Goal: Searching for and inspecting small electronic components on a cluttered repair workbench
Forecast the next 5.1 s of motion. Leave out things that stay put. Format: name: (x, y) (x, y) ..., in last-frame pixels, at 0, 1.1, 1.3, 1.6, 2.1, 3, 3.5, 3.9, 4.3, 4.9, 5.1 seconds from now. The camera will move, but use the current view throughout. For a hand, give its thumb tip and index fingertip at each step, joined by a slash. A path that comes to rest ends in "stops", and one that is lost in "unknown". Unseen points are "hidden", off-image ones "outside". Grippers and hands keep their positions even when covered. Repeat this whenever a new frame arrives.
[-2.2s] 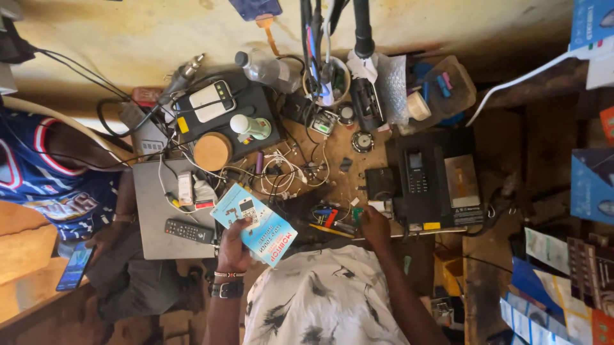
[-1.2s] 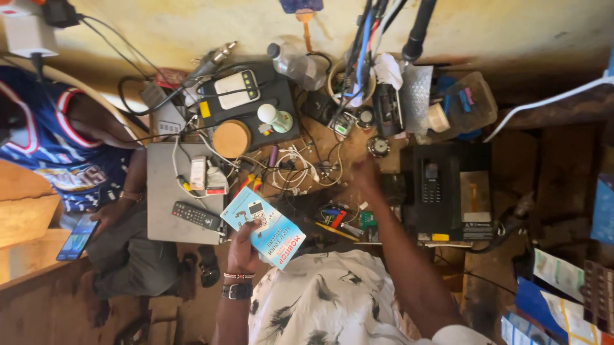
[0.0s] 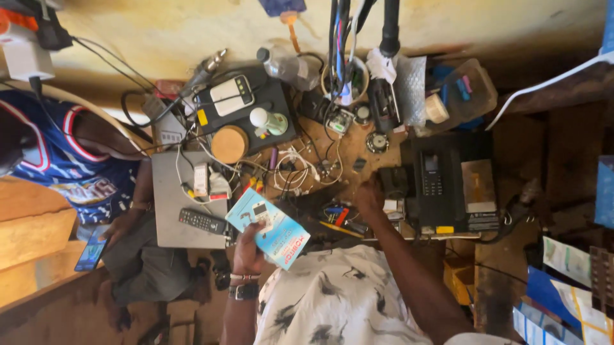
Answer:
light blue phone screen box: (268, 228) (321, 229) (322, 229) (323, 230) (299, 235) (288, 200) (260, 215) (260, 220) (263, 215) (233, 233) (233, 235)
left hand: (263, 219)/(265, 220) (325, 221)/(329, 225) (327, 220)/(327, 227) (327, 216)/(322, 216) (297, 225)/(292, 217) (290, 188)/(284, 181) (260, 204)/(257, 197) (260, 209)/(258, 200) (264, 204)/(262, 193) (232, 221)/(231, 213) (229, 225)/(229, 220)
right hand: (363, 186)/(366, 184) (336, 214)/(333, 216) (331, 216)/(328, 218) (332, 215)/(324, 217) (353, 164)/(369, 156) (386, 217)/(390, 217) (338, 202)/(340, 199) (349, 206)/(352, 202) (384, 225)/(388, 210) (334, 197)/(330, 184) (335, 199)/(332, 188)

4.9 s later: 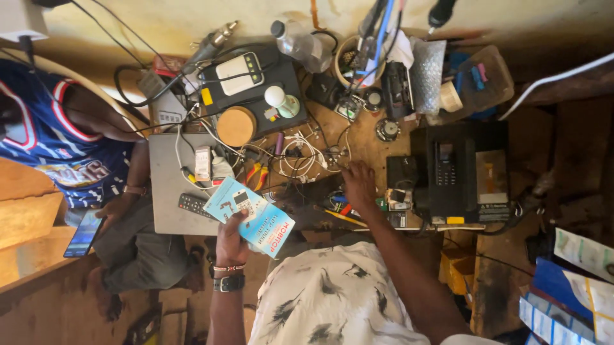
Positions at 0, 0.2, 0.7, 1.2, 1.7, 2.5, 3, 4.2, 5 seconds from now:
light blue phone screen box: (249, 217) (248, 219) (251, 209) (249, 212) (259, 209) (267, 209) stops
dark cloth: (315, 191) (316, 192) (381, 176) (368, 150) (366, 151) (377, 145) (362, 150) stops
left hand: (249, 204)/(246, 196) (245, 209)/(244, 204) (251, 199)/(250, 196) (249, 202)/(247, 195) (256, 202)/(253, 191) (265, 201)/(263, 195) (268, 197)/(264, 191) (266, 197)/(262, 188) (269, 201)/(267, 193)
right hand: (345, 183)/(341, 170) (346, 186)/(343, 174) (403, 182)/(406, 176) (388, 179)/(388, 170) (385, 181)/(390, 177) (399, 178)/(404, 172) (383, 180)/(385, 172) (366, 179)/(368, 172) (357, 184)/(358, 176)

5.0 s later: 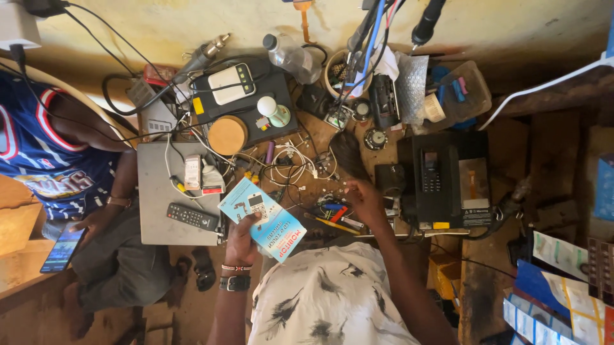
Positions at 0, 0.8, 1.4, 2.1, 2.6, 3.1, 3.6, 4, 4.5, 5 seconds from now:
light blue phone screen box: (262, 219) (259, 231) (272, 226) (269, 226) (276, 225) (249, 232) (229, 250) (240, 240) (245, 239) (250, 239)
blue cylindrical batteries: (332, 206) (332, 206) (332, 206) (332, 206) (332, 206) (332, 206) (332, 206) (326, 205) (382, 160) (391, 136)
left hand: (261, 209)/(258, 201) (257, 219)/(254, 213) (272, 216)/(271, 213) (268, 213)/(266, 210) (274, 212)/(272, 209) (252, 216)/(252, 216) (227, 237)/(228, 235) (240, 231)/(237, 222) (243, 229)/(239, 220) (247, 226)/(247, 224)
right hand: (347, 191)/(347, 184) (434, 113)/(433, 118) (424, 139)/(431, 117) (436, 111)/(445, 105) (361, 192)/(359, 188) (351, 209)/(349, 204) (332, 210)/(332, 197) (332, 211)/(336, 204) (386, 167)/(390, 165) (390, 179)/(389, 176)

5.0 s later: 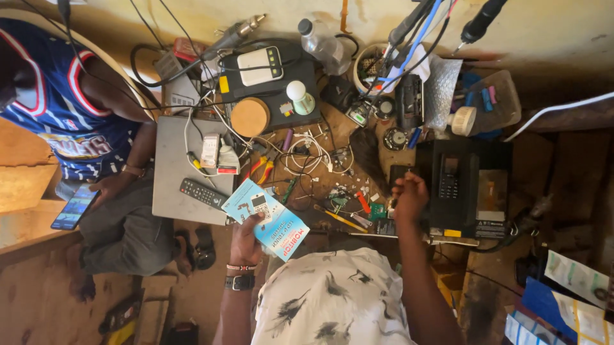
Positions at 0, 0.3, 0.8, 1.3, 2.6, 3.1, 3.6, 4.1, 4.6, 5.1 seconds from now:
light blue phone screen box: (266, 219) (268, 215) (268, 213) (271, 212) (298, 214) (301, 214) (313, 207) (280, 199) (274, 202) (284, 203)
small red tool: (363, 202) (364, 197) (367, 194) (373, 189) (337, 214) hidden hidden hidden hidden hidden
thin dark screwdriver: hidden hidden hidden hidden hidden hidden hidden (345, 191) (351, 189) (393, 160)
left hand: (264, 206)/(264, 205) (269, 204)/(266, 201) (268, 202)/(265, 197) (270, 205)/(266, 195) (298, 203)/(301, 196) (297, 200)/(307, 202) (317, 193)/(318, 193) (282, 190)/(283, 179) (275, 194)/(274, 181) (284, 195)/(282, 179)
right hand: (407, 179)/(406, 176) (366, 205)/(367, 201) (364, 202)/(369, 195) (369, 196)/(372, 189) (334, 210)/(333, 204) (312, 209)/(318, 203) (323, 195)/(316, 190) (354, 197)/(353, 192) (356, 195)/(357, 189) (389, 169)/(395, 159)

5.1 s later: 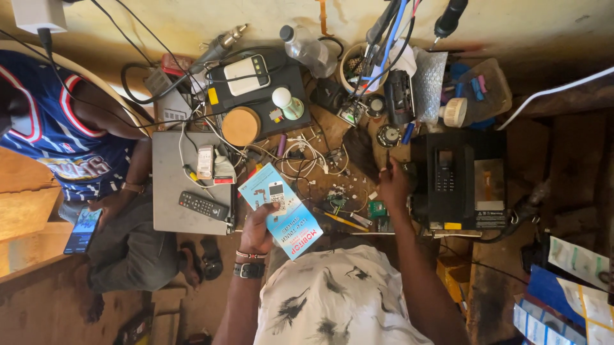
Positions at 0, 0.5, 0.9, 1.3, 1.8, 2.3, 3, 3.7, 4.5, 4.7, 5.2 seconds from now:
light blue phone screen box: (280, 211) (274, 215) (274, 215) (273, 217) (258, 227) stops
left hand: (279, 203)/(276, 188) (273, 206)/(271, 193) (274, 205)/(273, 198) (272, 208)/(272, 200) (257, 216)/(256, 206) stops
right hand: (384, 168)/(390, 157) (377, 165)/(378, 151) (364, 175)/(364, 156) (351, 174)/(347, 170) (336, 163)/(339, 155) (353, 167)/(359, 163) (350, 152)/(348, 150) (336, 174)/(341, 169) (336, 170)/(337, 165) (337, 168)/(339, 165) (335, 171)/(339, 172)

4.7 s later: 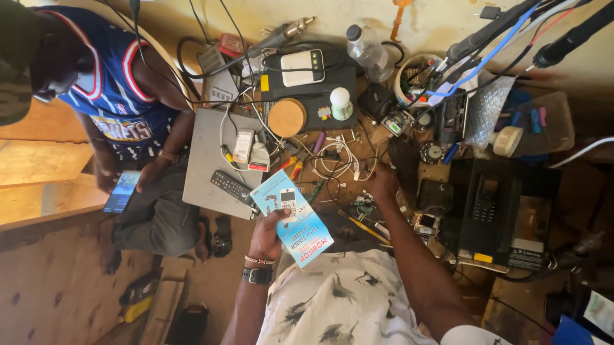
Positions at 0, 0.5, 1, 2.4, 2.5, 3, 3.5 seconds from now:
light blue phone screen box: (292, 218) (294, 217) (296, 215) (294, 222) (295, 221) (297, 224) (308, 222)
left hand: (293, 209)/(293, 199) (296, 207)/(294, 197) (297, 206)/(296, 197) (296, 211)/(296, 201) (297, 211)/(296, 201) (298, 213)/(299, 204) (309, 214)/(308, 206)
right hand: (372, 174)/(374, 172) (371, 177)/(374, 179) (375, 171)/(375, 170) (374, 179)/(377, 182) (374, 181)/(376, 184) (372, 184)/(377, 184) (390, 168)/(392, 165)

